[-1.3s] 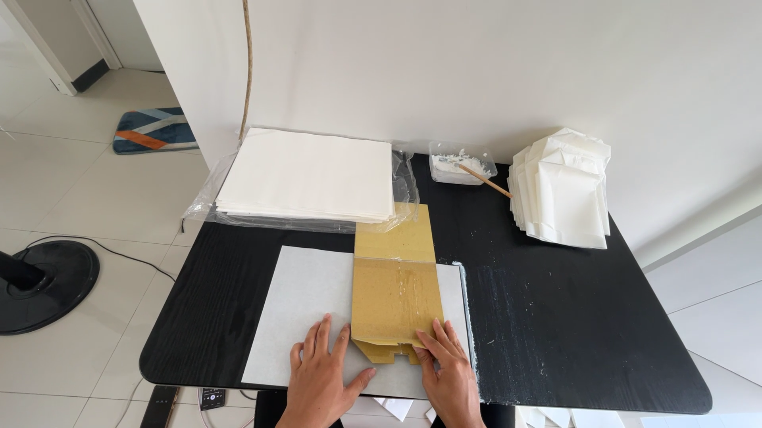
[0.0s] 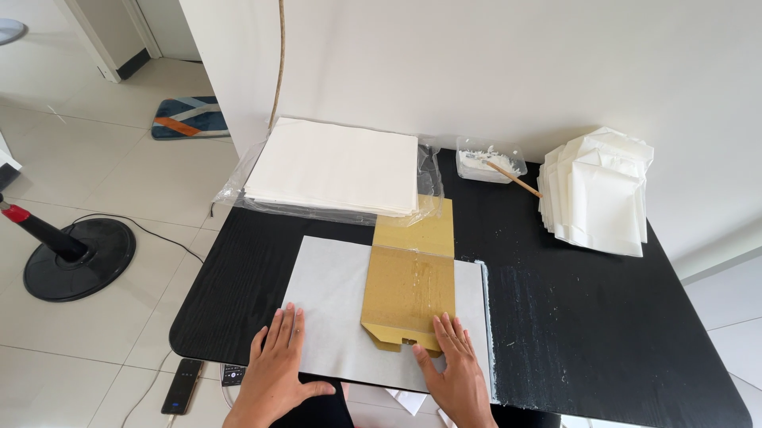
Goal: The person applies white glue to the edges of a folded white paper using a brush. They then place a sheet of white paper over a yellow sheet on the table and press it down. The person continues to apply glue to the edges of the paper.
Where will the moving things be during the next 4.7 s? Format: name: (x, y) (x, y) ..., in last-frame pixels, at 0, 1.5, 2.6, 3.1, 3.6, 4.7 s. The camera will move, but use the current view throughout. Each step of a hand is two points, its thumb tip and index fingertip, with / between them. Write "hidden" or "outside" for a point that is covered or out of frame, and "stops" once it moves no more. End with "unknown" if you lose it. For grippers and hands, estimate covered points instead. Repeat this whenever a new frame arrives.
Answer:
white paper sheet: (363, 311) (360, 307) (406, 317) (407, 321) stops
left hand: (338, 391)/(300, 312) (346, 279)/(352, 287) (399, 294)/(368, 264) (403, 297)/(373, 265) (406, 302)/(376, 266) (410, 306)/(379, 267)
right hand: (412, 347)/(438, 315) (411, 351)/(437, 320) (423, 362)/(422, 342) (428, 363)/(428, 344) (433, 361)/(432, 343) (433, 361)/(440, 331)

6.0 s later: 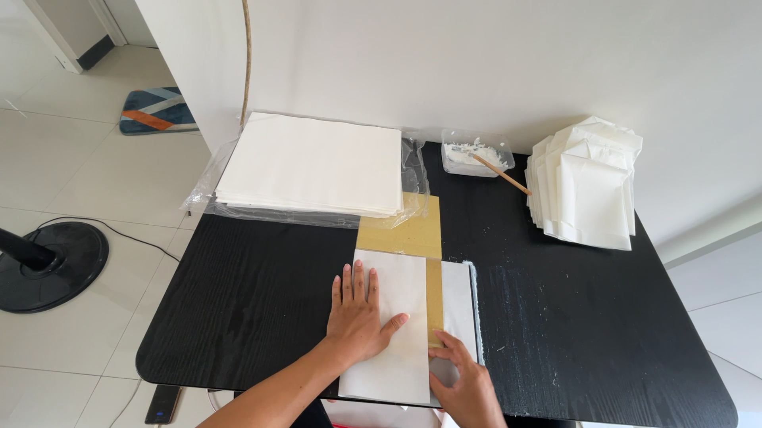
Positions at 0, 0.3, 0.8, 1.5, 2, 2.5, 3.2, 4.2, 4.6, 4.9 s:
white paper sheet: (401, 329) (402, 332) (398, 332) (398, 332) (399, 336) (395, 347) (395, 352) (388, 344) stops
yellow cardboard template: (405, 266) (405, 266) (405, 266) (405, 266) (405, 266) (396, 283) (394, 283) (394, 273) stops
left hand: (406, 313)/(371, 269) (407, 314)/(372, 270) (392, 349)/(356, 303) (336, 416)/(345, 381) (394, 334)/(386, 290) (385, 351)/(380, 304) (386, 355)/(379, 303) (410, 343)/(409, 289) (410, 339)/(410, 291) (410, 325)/(406, 279)
right hand: (431, 371)/(437, 331) (430, 321)/(433, 299) (403, 313)/(409, 281) (403, 314)/(410, 282) (413, 347)/(424, 327) (451, 404)/(454, 427) (444, 359)/(460, 354) (409, 324)/(423, 348) (445, 313)/(450, 299) (455, 306)/(445, 286)

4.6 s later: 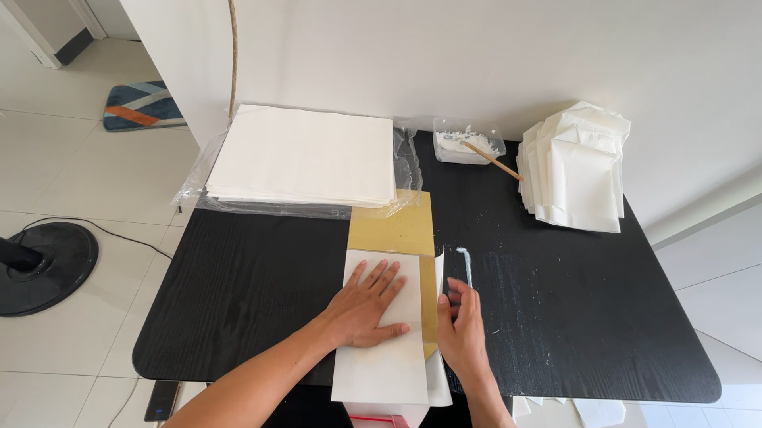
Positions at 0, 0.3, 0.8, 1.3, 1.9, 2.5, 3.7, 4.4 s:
left hand: (410, 326)/(407, 279) (408, 312)/(403, 268) (411, 313)/(407, 268) (420, 325)/(418, 276) (420, 342)/(414, 273) (420, 341)/(412, 268) (420, 337)/(410, 263) (412, 301)/(399, 254)
right hand: (443, 299)/(447, 285) (453, 291)/(442, 273) (430, 293)/(429, 271) (428, 295)/(431, 271) (428, 339)/(425, 311) (440, 412)/(436, 377) (433, 346)/(430, 311) (436, 387)/(441, 367)

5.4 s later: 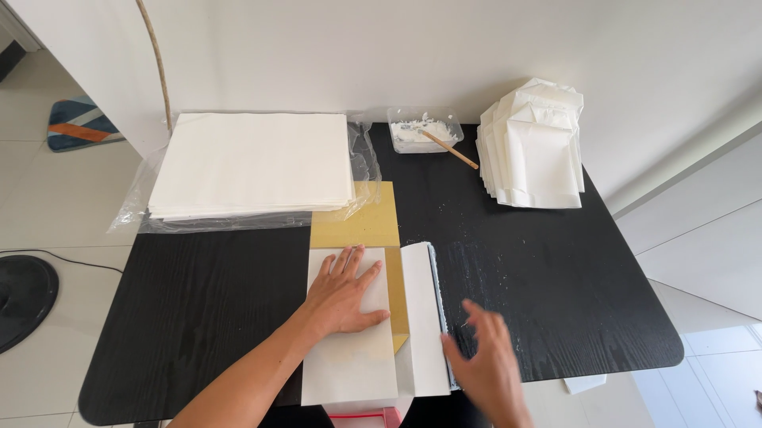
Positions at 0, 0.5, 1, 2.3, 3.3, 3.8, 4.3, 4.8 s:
white paper sheet: (371, 326) (367, 319) (366, 287) (367, 280) (366, 280) (367, 278) (369, 299) (367, 332)
wooden glue brush: (449, 149) (449, 149) (449, 149) (468, 128) (461, 129) (461, 130) (527, 151) (552, 283)
left hand: (388, 313)/(379, 264) (399, 300)/(414, 275) (403, 295)/(421, 272) (399, 303)/(422, 275) (398, 303)/(421, 275) (403, 299)/(421, 275) (404, 296)/(421, 272) (401, 303)/(415, 272)
right hand: (447, 334)/(467, 298) (500, 203)/(516, 167) (451, 175)/(464, 136) (468, 130)/(464, 128) (463, 125)/(459, 133) (464, 123)/(459, 135) (569, 141)/(549, 149) (552, 268)/(548, 267)

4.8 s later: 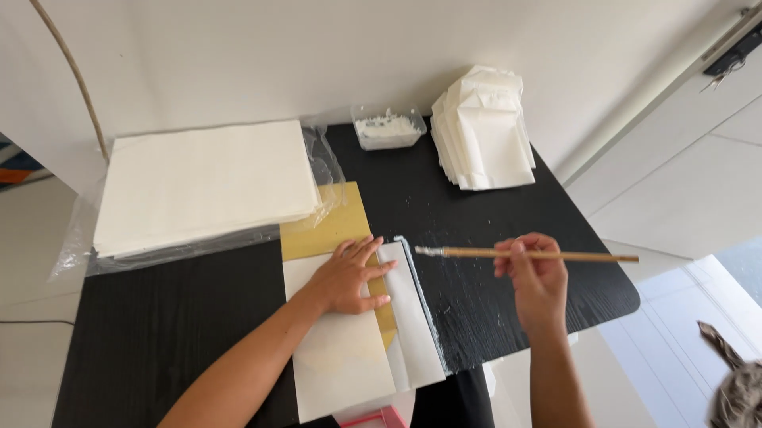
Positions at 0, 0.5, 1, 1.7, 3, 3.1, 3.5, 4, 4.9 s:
wooden glue brush: (526, 254) (500, 260) (482, 247) (478, 252) (479, 251) (484, 252) (483, 258) (483, 260) (477, 247)
left hand: (387, 298)/(396, 266) (390, 297)/(395, 264) (390, 299)/(394, 265) (388, 300)/(392, 264) (392, 302)/(387, 252) stops
right hand: (525, 240)/(521, 239) (474, 251)/(478, 246) (458, 242)/(459, 243) (454, 244)/(455, 247) (459, 249)/(458, 253) (460, 246)/(458, 248) (462, 257)/(460, 257) (453, 252)/(455, 259) (449, 241)/(445, 243)

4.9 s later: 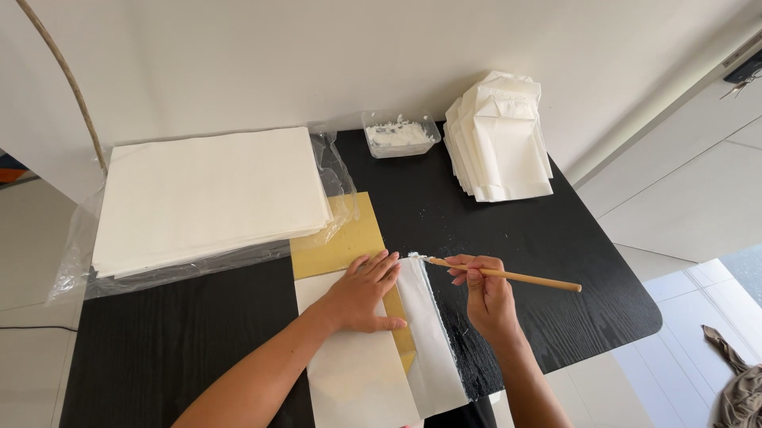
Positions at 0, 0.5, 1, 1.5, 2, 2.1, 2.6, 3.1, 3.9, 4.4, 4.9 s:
wooden glue brush: (501, 273) (512, 281) (495, 268) (501, 265) (523, 306) (546, 304) (493, 277) (526, 293) (511, 301) (524, 333) (539, 330)
right hand: (472, 266)/(466, 267) (486, 284)/(482, 289) (470, 272)/(466, 276) (473, 266)/(468, 269) (495, 315)/(487, 318) (498, 307)/(487, 300) (459, 272)/(460, 271) (480, 283)/(474, 285) (473, 292)/(468, 288) (490, 342)/(482, 351) (480, 316)/(488, 319)

